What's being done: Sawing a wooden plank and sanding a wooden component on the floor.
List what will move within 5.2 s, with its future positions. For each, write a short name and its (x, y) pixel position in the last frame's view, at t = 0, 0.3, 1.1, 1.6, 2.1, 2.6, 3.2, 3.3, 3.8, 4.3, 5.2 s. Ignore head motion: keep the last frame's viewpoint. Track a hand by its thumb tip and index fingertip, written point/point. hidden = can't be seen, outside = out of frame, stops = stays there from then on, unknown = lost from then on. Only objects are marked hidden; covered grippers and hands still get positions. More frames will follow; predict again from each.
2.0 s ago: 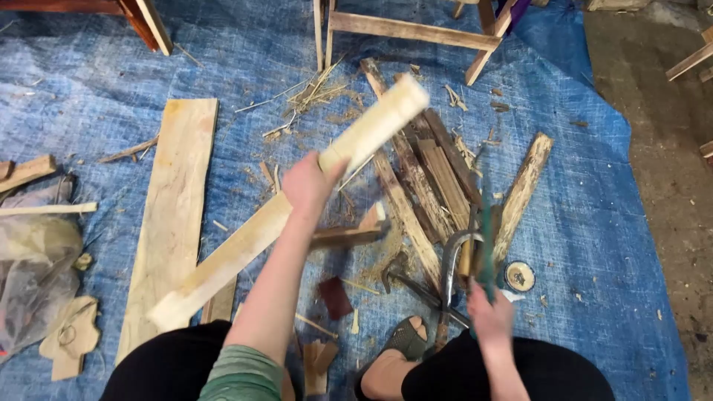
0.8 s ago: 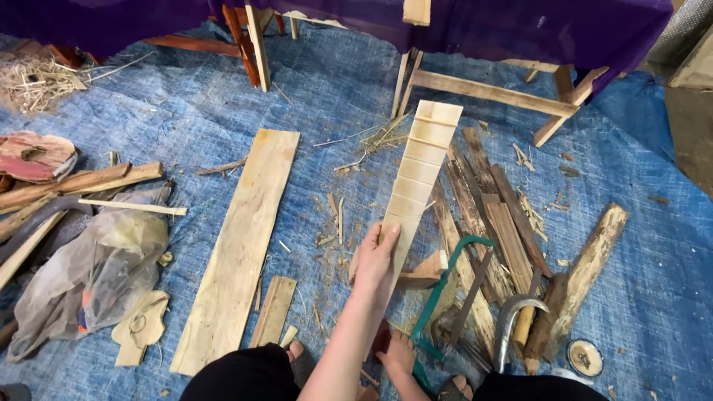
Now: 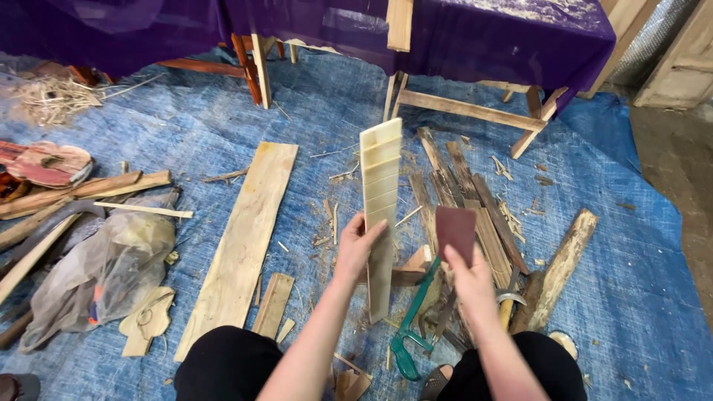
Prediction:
slotted tapered wooden plank: (380, 217) (360, 224) (361, 211) (366, 230) (392, 233) (382, 233) (382, 233) (378, 231) (380, 229) (376, 219) (380, 222)
maroon sandpaper piece: (455, 234) (433, 234) (381, 254) (388, 281) (409, 283) (402, 278) (403, 274) (399, 275) (400, 271) (387, 290) (362, 285)
left hand: (390, 220)/(382, 220) (353, 189)/(352, 185) (376, 226)/(374, 191) (391, 241)/(379, 208) (428, 246)/(412, 220) (413, 246)/(402, 213) (411, 236)/(395, 226) (412, 236)/(396, 223) (412, 236)/(401, 218) (399, 228)/(402, 214) (396, 211)/(402, 202)
right hand: (443, 246)/(447, 236) (427, 246)/(433, 227) (382, 266)/(380, 247) (393, 286)/(379, 263) (413, 299)/(403, 290) (410, 290)/(404, 265) (404, 272)/(397, 262) (403, 284)/(392, 273) (404, 270)/(394, 268) (400, 297)/(404, 276) (362, 296)/(357, 300)

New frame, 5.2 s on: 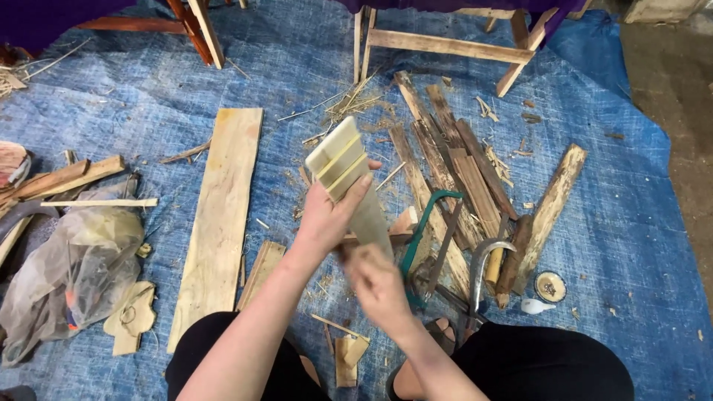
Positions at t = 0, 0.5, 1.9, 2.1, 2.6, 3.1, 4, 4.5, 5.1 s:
slotted tapered wooden plank: (354, 192) (358, 183) (364, 184) (362, 178) (360, 173) (369, 184) stops
maroon sandpaper piece: (348, 256) (390, 230) (413, 224) (384, 239) (363, 262) (386, 244) stops
left hand: (371, 176)/(377, 164) (381, 179)/(369, 172) (384, 181)/(365, 175) (386, 181)/(365, 173) (381, 185)/(373, 172) (396, 187)/(385, 179) (398, 189)/(380, 176) (403, 197)/(376, 162) (402, 196)/(388, 162)
right hand: (349, 268)/(344, 273) (394, 231)/(405, 211) (404, 218)/(423, 206) (371, 232)/(387, 216) (355, 257)/(370, 241) (393, 242)/(383, 225) (399, 237)/(380, 226) (395, 241)/(387, 221) (394, 248)/(388, 227)

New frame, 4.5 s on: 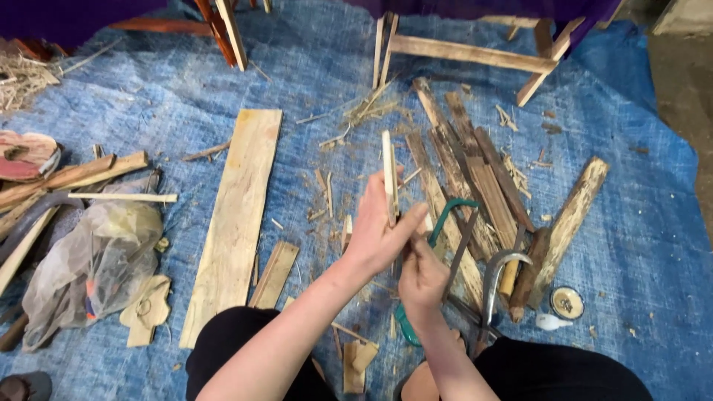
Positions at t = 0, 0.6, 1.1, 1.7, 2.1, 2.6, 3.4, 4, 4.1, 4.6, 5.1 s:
slotted tapered wooden plank: (392, 187) (395, 187) (394, 184) (383, 188) (390, 191) (400, 177) (417, 187) (419, 185) (419, 170) (411, 180) (406, 162)
maroon sandpaper piece: (407, 247) (403, 250) (396, 241) (388, 240) (391, 225) (402, 208) (447, 184) (451, 178) (417, 204) (436, 177) (413, 193)
left hand: (426, 205)/(398, 169) (425, 204)/(410, 169) (417, 196)/(426, 192) (384, 213)/(414, 187) (347, 184)/(429, 175) (357, 155)/(424, 154) (394, 164)/(421, 173) (393, 163)/(421, 166) (394, 152)/(431, 158) (392, 156)/(413, 156) (385, 137)/(405, 147)
right hand: (412, 248)/(405, 228) (411, 255)/(406, 234) (405, 251)/(400, 229) (395, 248)/(389, 230) (410, 226)/(389, 215) (411, 223)/(394, 201) (459, 201)/(434, 183) (458, 192)/(441, 175) (429, 219)/(415, 200) (447, 191)/(427, 172) (423, 199)/(417, 185)

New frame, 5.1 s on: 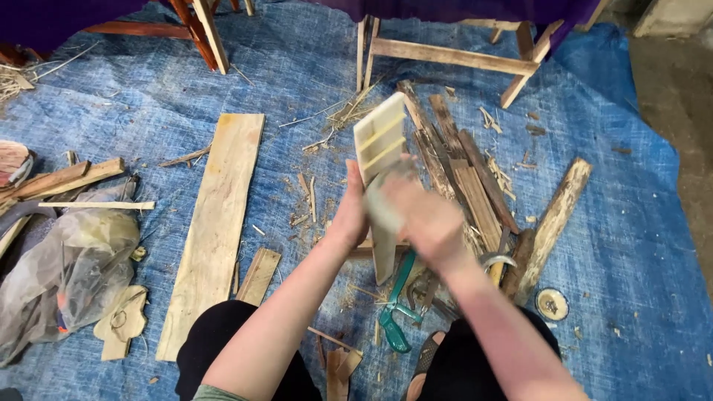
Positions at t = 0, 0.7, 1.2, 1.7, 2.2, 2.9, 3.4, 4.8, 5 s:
slotted tapered wooden plank: (382, 167) (378, 177) (381, 176) (400, 171) (388, 174) (388, 172) (387, 171) (394, 173) (394, 170)
maroon sandpaper piece: (385, 198) (469, 176) (460, 177) (395, 207) (431, 183) (412, 198) (382, 214) (396, 209) (390, 209)
left hand: (357, 142)/(383, 152) (403, 195)/(398, 200) (391, 203)/(393, 188) (394, 211)/(400, 204) (389, 199)/(392, 202) (389, 203)/(391, 201) (387, 212)/(389, 198) (388, 215)/(393, 202) (386, 213)/(393, 197)
right hand: (395, 204)/(389, 190) (468, 183)/(459, 167) (450, 192)/(510, 150) (404, 211)/(386, 201) (447, 194)/(426, 177) (427, 206)/(410, 195) (393, 208)/(377, 194) (406, 204)/(394, 195) (402, 205)/(389, 197)

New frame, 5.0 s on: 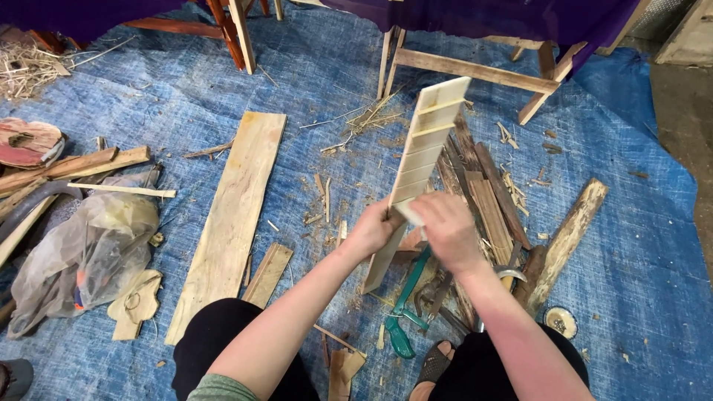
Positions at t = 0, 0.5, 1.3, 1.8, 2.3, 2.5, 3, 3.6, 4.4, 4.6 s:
slotted tapered wooden plank: (413, 176) (414, 174) (407, 176) (426, 179) (426, 179) (419, 179) (422, 179) (425, 179) (423, 183) (433, 174)
maroon sandpaper piece: (409, 213) (402, 213) (440, 199) (418, 210) (413, 210) (431, 201) (432, 202) (419, 208) (445, 190) (417, 199)
left hand: (403, 217)/(411, 202) (400, 217)/(410, 198) (394, 217)/(404, 206) (411, 214)/(413, 218) (409, 213)/(412, 216) (410, 210)/(413, 220) stops
right hand: (422, 209)/(409, 200) (408, 214)/(402, 204) (447, 201)/(439, 193) (431, 211)/(413, 198) (421, 210)/(410, 197) (440, 200)/(429, 190) (444, 202)/(432, 192) (435, 209)/(419, 198) (452, 190)/(440, 182) (424, 201)/(409, 191)

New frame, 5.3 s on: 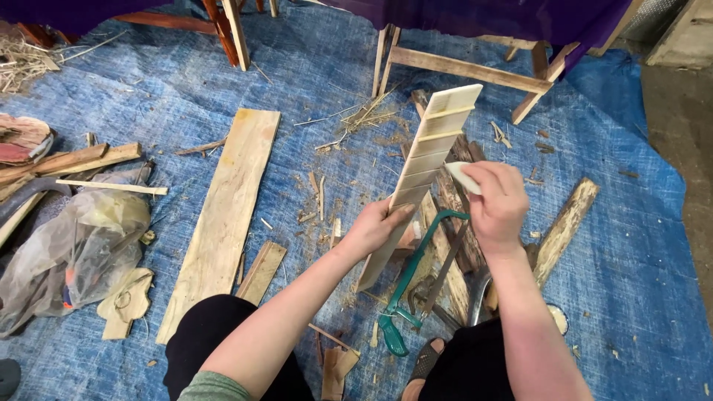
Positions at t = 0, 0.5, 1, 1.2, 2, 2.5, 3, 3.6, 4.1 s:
slotted tapered wooden plank: (418, 178) (426, 183) (411, 180) (399, 170) (394, 163) (392, 168) (416, 164) (390, 214) (432, 157)
maroon sandpaper piece: (463, 176) (450, 175) (485, 171) (456, 184) (393, 197) (419, 181) (427, 173) (426, 227) (441, 197)
left hand: (406, 210)/(409, 212) (414, 215)/(414, 215) (408, 209)/(407, 210) (403, 178)/(402, 184) (392, 162)/(399, 164) (392, 164)/(399, 162) (374, 163)/(389, 163) (389, 265)/(377, 231) (375, 259)/(378, 219)
right hand: (469, 175)/(463, 170) (454, 176)/(442, 169) (489, 165)/(482, 165) (453, 181)/(449, 176) (399, 196)/(393, 185) (427, 177)/(425, 169) (428, 177)/(428, 167) (429, 216)/(438, 211) (443, 189)/(454, 176)

